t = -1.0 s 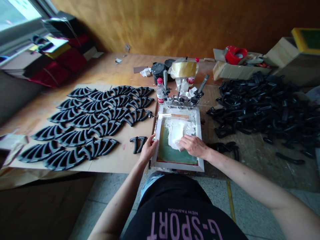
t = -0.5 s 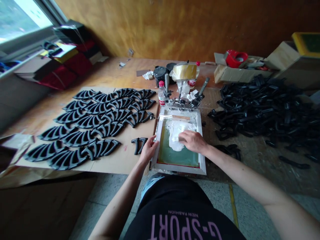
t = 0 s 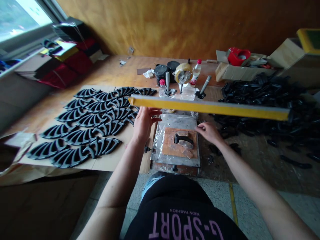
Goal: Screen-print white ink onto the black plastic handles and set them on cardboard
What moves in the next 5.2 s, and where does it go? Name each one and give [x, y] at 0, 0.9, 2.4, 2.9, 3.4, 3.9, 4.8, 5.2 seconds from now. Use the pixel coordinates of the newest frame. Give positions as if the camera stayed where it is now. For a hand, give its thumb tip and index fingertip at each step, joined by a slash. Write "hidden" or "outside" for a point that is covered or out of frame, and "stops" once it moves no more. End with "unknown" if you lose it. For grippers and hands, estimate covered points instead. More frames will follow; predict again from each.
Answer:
screen printing frame: [193, 104] [190, 100] [180, 138] [183, 138] [191, 100] [191, 100] [185, 137] [180, 137]
ink-covered squeegee: [186, 90] [186, 90] [182, 137] [186, 88] [186, 88] [186, 88] [186, 88] [181, 132]
black plastic handle: [183, 139] [132, 145] stops
black plastic handle: hidden [214, 144] hidden hidden [181, 136] [126, 155] [128, 151] [128, 151]
left hand: [144, 102]/[154, 103] [138, 152]/[137, 155] [160, 141]/[159, 136] [152, 130]/[155, 128] [172, 131]/[176, 133] [131, 150]/[132, 156] [151, 129]/[158, 130] [160, 142]/[158, 136]
right hand: [199, 126]/[200, 127] [218, 145]/[213, 142] [185, 141]/[181, 143] [196, 107]/[197, 99] [185, 139]/[186, 140] [225, 141]/[222, 141] [203, 124]/[200, 123] [182, 135]/[180, 135]

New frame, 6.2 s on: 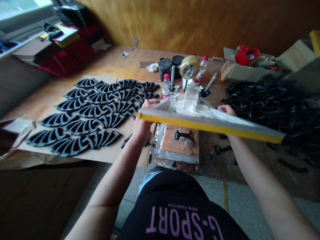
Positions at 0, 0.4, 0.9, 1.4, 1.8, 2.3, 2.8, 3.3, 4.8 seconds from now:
screen printing frame: [195, 113] [202, 98] [202, 98] [202, 98] [202, 98] [202, 98] [202, 98] [202, 98] [181, 135]
ink-covered squeegee: [191, 97] [191, 97] [191, 97] [191, 97] [191, 97] [191, 97] [191, 97] [191, 97] [186, 141]
black plastic handle: [145, 138] [145, 138] [145, 138] [145, 138] [144, 136] [142, 133] [145, 128] [145, 121] [149, 126]
black plastic handle: [139, 138] [139, 138] [139, 138] [139, 138] [138, 137] [137, 135] [140, 130] [141, 122] [144, 125]
black plastic handle: [134, 141] [134, 141] [134, 141] [134, 141] [132, 140] [131, 140] [134, 133] [135, 123] [139, 125]
black plastic handle: [128, 144] [128, 144] [128, 144] [127, 144] [126, 144] [125, 144] [128, 136] [131, 125] [134, 127]
black plastic handle: [185, 136] [179, 135] [123, 151] [120, 150] [117, 149] [114, 147] [116, 139] [119, 125] [128, 129]
black plastic handle: [223, 149] [223, 149] [223, 149] [183, 135] stops
left hand: [147, 99]/[158, 103] [177, 138]/[180, 142] [127, 148]/[134, 157] [137, 115]/[143, 117] [142, 106]/[152, 104] [131, 152]/[129, 148] [135, 143]/[134, 141] [133, 132]/[130, 128] [160, 136]/[159, 131]
right hand: [215, 108]/[214, 108] [179, 138]/[180, 139] [224, 151]/[221, 149] [182, 134]/[185, 135] [178, 135]/[179, 136] [136, 146]/[136, 142] [139, 137]/[141, 136] [137, 132]/[140, 129] [186, 141]/[183, 143]

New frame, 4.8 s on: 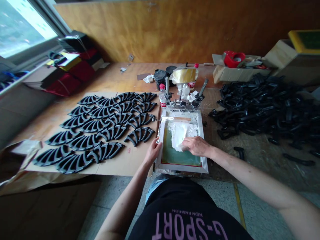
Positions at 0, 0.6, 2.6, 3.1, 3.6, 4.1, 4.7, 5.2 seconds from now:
screen printing frame: [182, 139] [186, 136] [184, 139] [181, 139] [181, 140] [191, 107] [190, 102] [190, 102]
ink-covered squeegee: [186, 145] [183, 115] [183, 115] [183, 140] [184, 138] [185, 92] stops
black plastic handle: hidden hidden hidden hidden hidden [185, 141] [141, 152] [141, 156]
left hand: [162, 143]/[160, 138] [155, 130]/[158, 129] [154, 138]/[158, 136] [161, 145]/[159, 139] [162, 145]/[159, 139] [146, 105]/[154, 104] [142, 151]/[146, 158] unknown
right hand: [187, 145]/[185, 147] [198, 110]/[198, 104] [205, 132]/[201, 130] [186, 141]/[183, 142] [181, 143]/[179, 140] [197, 128]/[200, 130] [215, 130]/[216, 132] [197, 139]/[191, 134]

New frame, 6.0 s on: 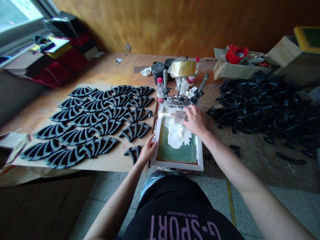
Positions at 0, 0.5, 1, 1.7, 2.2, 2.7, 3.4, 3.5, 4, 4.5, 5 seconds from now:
screen printing frame: [178, 137] [178, 136] [180, 136] [184, 96] [184, 96] [191, 101] [178, 137] [178, 137] [179, 138] [191, 104] [175, 105]
ink-covered squeegee: [181, 116] [181, 136] [186, 86] [186, 86] [186, 86] [186, 86] [178, 140] [182, 143] [179, 121] [185, 90] [185, 90]
black plastic handle: hidden hidden hidden [161, 148] [129, 155] stops
black plastic handle: [235, 151] [235, 151] [235, 151] [235, 151] [222, 141] [180, 137] hidden hidden hidden [181, 136] [126, 159]
left hand: [158, 142]/[154, 135] [157, 142]/[156, 137] [146, 131]/[152, 130] [162, 147]/[167, 150] [134, 154]/[131, 165] [137, 95]/[155, 101] [157, 141]/[155, 135] [157, 141]/[155, 136] [156, 138]/[152, 133] [144, 106]/[153, 104] [130, 155]/[136, 157]
right hand: [182, 120]/[184, 110] [183, 140]/[180, 141] [191, 107]/[192, 96] [176, 147]/[176, 148] [221, 144]/[222, 139] [182, 140]/[177, 138] [183, 140]/[179, 141] [184, 143]/[181, 144] [178, 125]/[175, 115] [185, 137]/[188, 137] [218, 126]/[216, 127]

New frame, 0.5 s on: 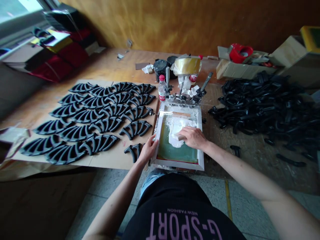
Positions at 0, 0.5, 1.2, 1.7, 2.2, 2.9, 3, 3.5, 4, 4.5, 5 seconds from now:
screen printing frame: [178, 135] [181, 135] [186, 95] [186, 95] [194, 100] [178, 136] [178, 136] [179, 137] [193, 103] [176, 103] [176, 103]
ink-covered squeegee: [182, 135] [189, 84] [189, 84] [189, 84] [189, 84] [180, 139] [184, 142] [181, 120] [188, 89] stops
black plastic handle: hidden hidden [161, 147] [129, 153] stops
black plastic handle: [235, 151] [235, 151] [235, 151] [223, 141] [181, 136] hidden hidden hidden [182, 135] [127, 156] [126, 155]
left hand: [158, 140]/[156, 135] [148, 129]/[153, 129] [163, 146]/[168, 149] [134, 152]/[131, 163] [140, 93]/[158, 99] [157, 139]/[155, 134] [158, 140]/[155, 134] [157, 137]/[153, 131] [147, 104]/[155, 102] [131, 152]/[136, 155] [132, 150]/[130, 158]
right hand: [184, 139]/[181, 140] [193, 106]/[195, 95] [177, 146]/[176, 147] [222, 144]/[222, 139] [182, 139]/[178, 137] [184, 139]/[180, 141] [184, 142]/[182, 143] [180, 124]/[177, 114] [186, 136]/[189, 136] [219, 126]/[217, 127] unknown

